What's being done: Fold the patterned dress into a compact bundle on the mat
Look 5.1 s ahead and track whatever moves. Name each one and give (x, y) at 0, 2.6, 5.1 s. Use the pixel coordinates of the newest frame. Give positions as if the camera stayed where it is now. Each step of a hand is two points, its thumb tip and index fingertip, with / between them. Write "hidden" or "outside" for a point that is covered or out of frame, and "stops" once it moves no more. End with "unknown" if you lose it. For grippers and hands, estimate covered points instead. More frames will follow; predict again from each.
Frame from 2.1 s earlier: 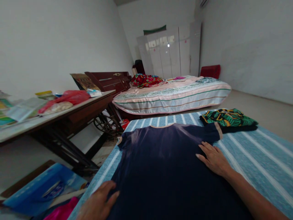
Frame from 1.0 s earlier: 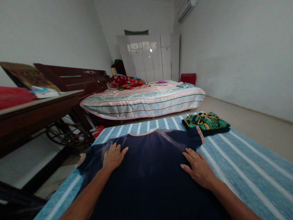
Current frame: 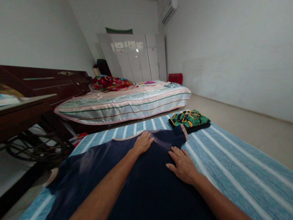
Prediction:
navy T-shirt dress with cream and tan panels: (133, 186) (115, 211) (108, 191)
left hand: (153, 139)/(151, 137) (132, 146)/(129, 145) (155, 136)/(152, 132)

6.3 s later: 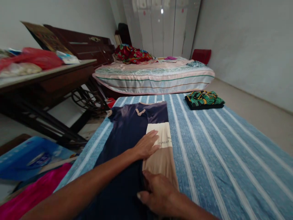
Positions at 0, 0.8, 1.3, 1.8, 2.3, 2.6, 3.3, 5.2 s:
left hand: (158, 146)/(159, 138) (145, 184)/(143, 182) (136, 192)/(136, 186) (132, 200)/(137, 190) (135, 200)/(136, 189) (133, 205)/(135, 189) (139, 175)/(137, 163) (175, 149)/(170, 137)
right hand: (141, 197)/(141, 181) outside/(167, 192) (174, 219)/(167, 197) (176, 219)/(170, 210) outside/(169, 211) outside/(168, 215) outside/(168, 215) unknown

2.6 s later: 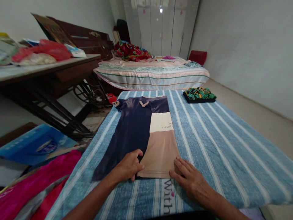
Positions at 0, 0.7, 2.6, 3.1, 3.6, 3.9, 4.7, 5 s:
left hand: (144, 166)/(144, 158) (147, 149)/(144, 142) (175, 130)/(170, 123) (173, 142)/(170, 130) (174, 152)/(171, 138) (173, 156)/(170, 141) unknown

